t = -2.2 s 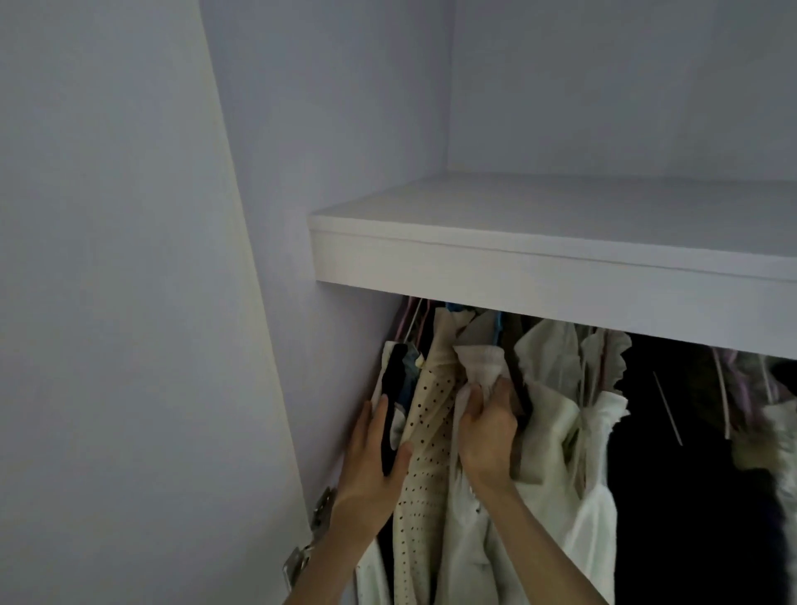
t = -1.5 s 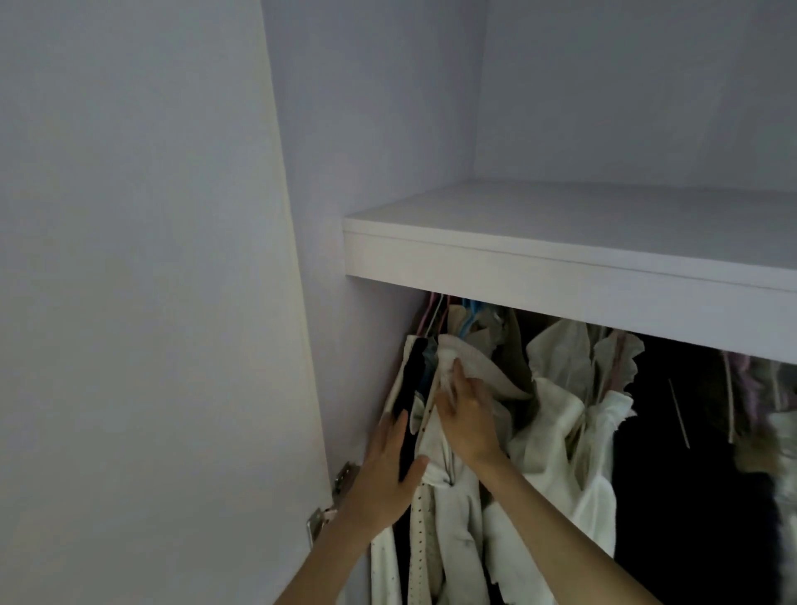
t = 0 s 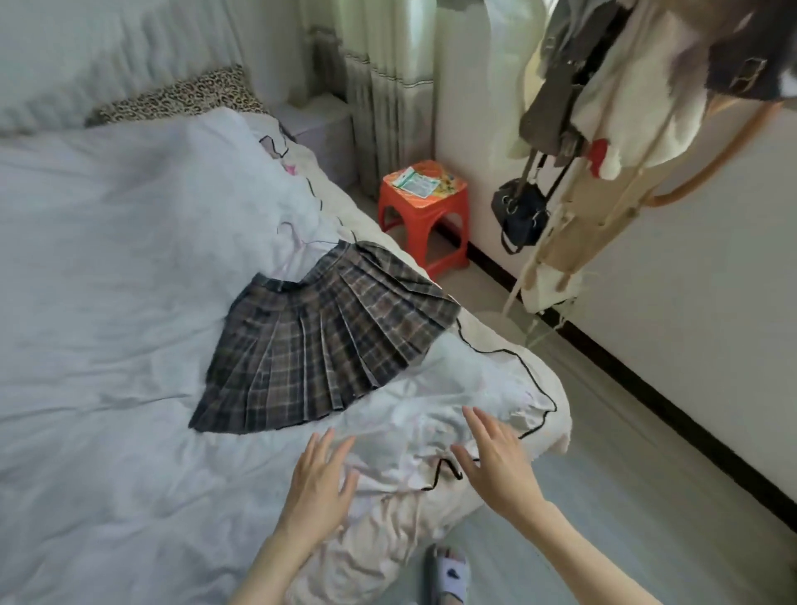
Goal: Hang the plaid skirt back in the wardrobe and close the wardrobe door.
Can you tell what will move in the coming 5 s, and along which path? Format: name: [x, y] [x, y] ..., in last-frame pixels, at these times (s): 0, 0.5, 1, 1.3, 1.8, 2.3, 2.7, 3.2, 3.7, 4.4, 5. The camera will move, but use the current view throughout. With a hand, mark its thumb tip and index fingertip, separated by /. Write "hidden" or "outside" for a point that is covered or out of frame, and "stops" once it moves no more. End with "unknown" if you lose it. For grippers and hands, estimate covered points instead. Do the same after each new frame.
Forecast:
plaid skirt on pink hanger: [318, 343] [318, 343] [318, 343] [333, 337] [326, 328] [314, 299] [358, 258] [566, 352] outside hidden hidden
left hand: [358, 460]/[351, 428] [324, 376]/[318, 359] [305, 357]/[291, 340] [304, 361]/[295, 351] [291, 342]/[285, 334] [272, 286]/[257, 266] [290, 206]/[276, 188] [522, 214]/[527, 216] outside unknown
right hand: [451, 457]/[465, 417] [397, 318]/[402, 303] [343, 252]/[346, 242] [341, 245]/[349, 241] [340, 257]/[349, 258] [360, 233]/[357, 235] [452, 205]/[445, 200] [758, 317]/[747, 304] unknown

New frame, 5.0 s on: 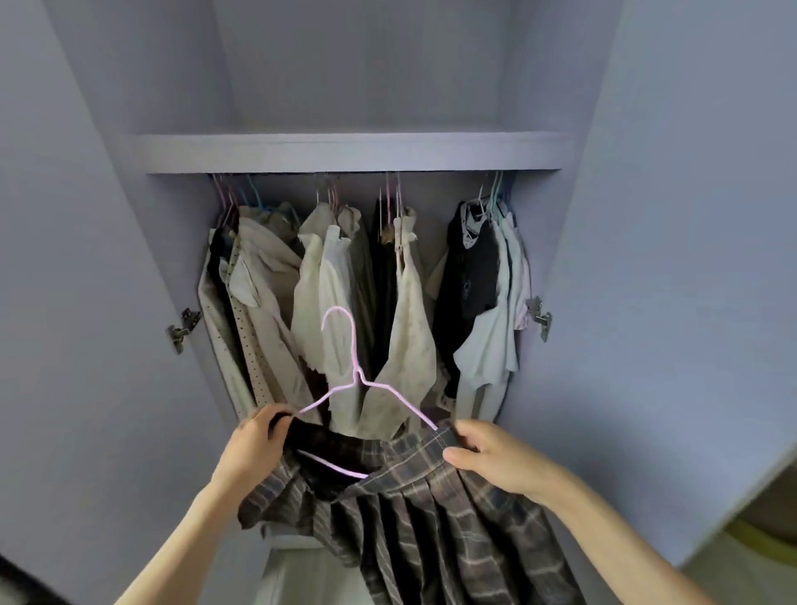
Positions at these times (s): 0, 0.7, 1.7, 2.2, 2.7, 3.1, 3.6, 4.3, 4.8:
gray pants on blue hanger: [268, 312] [268, 312] [275, 301] [253, 271] [258, 268] [264, 257] [264, 257] [272, 281] [276, 284]
plaid skirt on pink hanger: [423, 518] [351, 468] [347, 365] [289, 328] [310, 334] [306, 340] [331, 340] [335, 332] [335, 332]
bunch of white ruffled garments: [333, 299] [333, 299] [333, 299] [333, 299] [333, 299] [340, 300] [351, 291] [310, 229] [310, 229]
left hand: [288, 414]/[293, 407] [221, 429]/[233, 417] [268, 284]/[269, 271] [237, 288]/[245, 241] [264, 251]/[268, 241] [304, 244]/[297, 225] [334, 250]/[332, 225] [235, 259]/[232, 240] [228, 262]/[224, 243]
right hand: [439, 449]/[437, 451] [319, 384]/[309, 384] [321, 287]/[322, 287] [289, 229]/[292, 227] [299, 245]/[295, 250] [330, 241]/[333, 226] [352, 242]/[350, 226] [251, 207]/[260, 196] [235, 206]/[246, 197]

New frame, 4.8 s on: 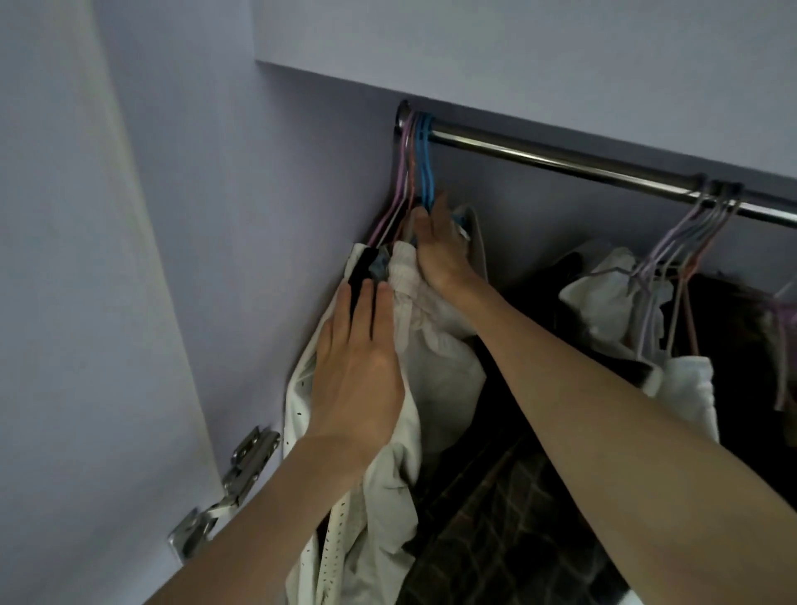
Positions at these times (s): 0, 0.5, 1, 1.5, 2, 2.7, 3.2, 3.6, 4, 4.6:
gray pants on blue hanger: [430, 374] [430, 412] [406, 380] stops
plaid skirt on pink hanger: [511, 518] [511, 518] [531, 550] [608, 585] hidden hidden hidden hidden hidden hidden
bunch of white ruffled garments: [660, 368] [710, 550] [660, 530] [671, 549] [661, 510] stops
bunch of black and cream floral garments: [753, 374] [753, 374] [753, 374] outside outside outside outside outside stops
left hand: [372, 341]/[375, 288] [460, 326]/[453, 263] [642, 359]/[646, 285] [695, 347]/[689, 282] outside/[790, 334] outside outside outside outside unknown
right hand: [418, 208]/[438, 192] [588, 296]/[589, 254] [654, 298]/[650, 251] [735, 318]/[726, 273] outside outside outside outside unknown

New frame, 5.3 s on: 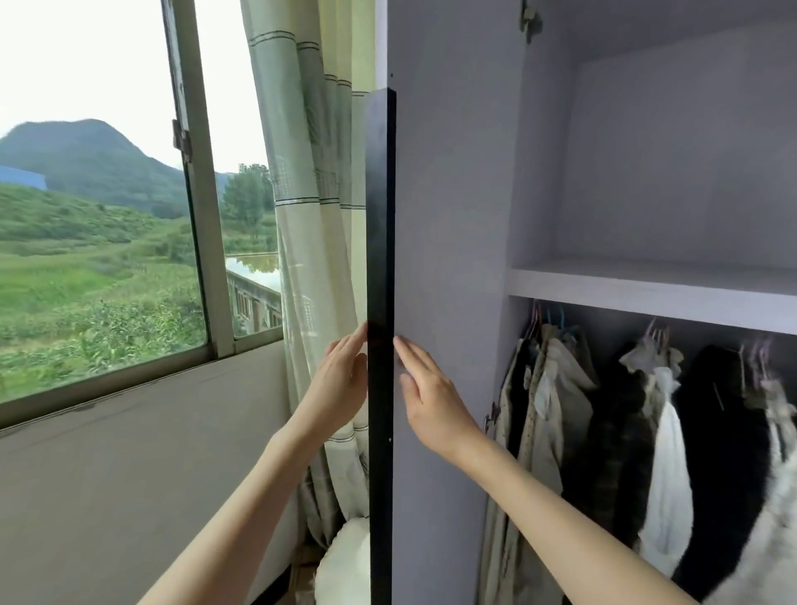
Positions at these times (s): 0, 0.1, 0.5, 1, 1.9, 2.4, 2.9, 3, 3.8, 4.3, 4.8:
wardrobe door with black handle: [430, 324] [442, 330] [550, 349] [617, 337] [606, 275] [668, 272] stops
left hand: [358, 353]/[373, 315] [372, 358]/[387, 318] [560, 404]/[567, 343] [669, 392]/[698, 337] [649, 370]/[680, 309] [687, 362]/[693, 310] outside outside outside outside outside
right hand: [402, 370]/[395, 330] [419, 375]/[410, 335] [593, 393]/[588, 355] [709, 384]/[743, 339] [739, 359]/[741, 345] outside unknown

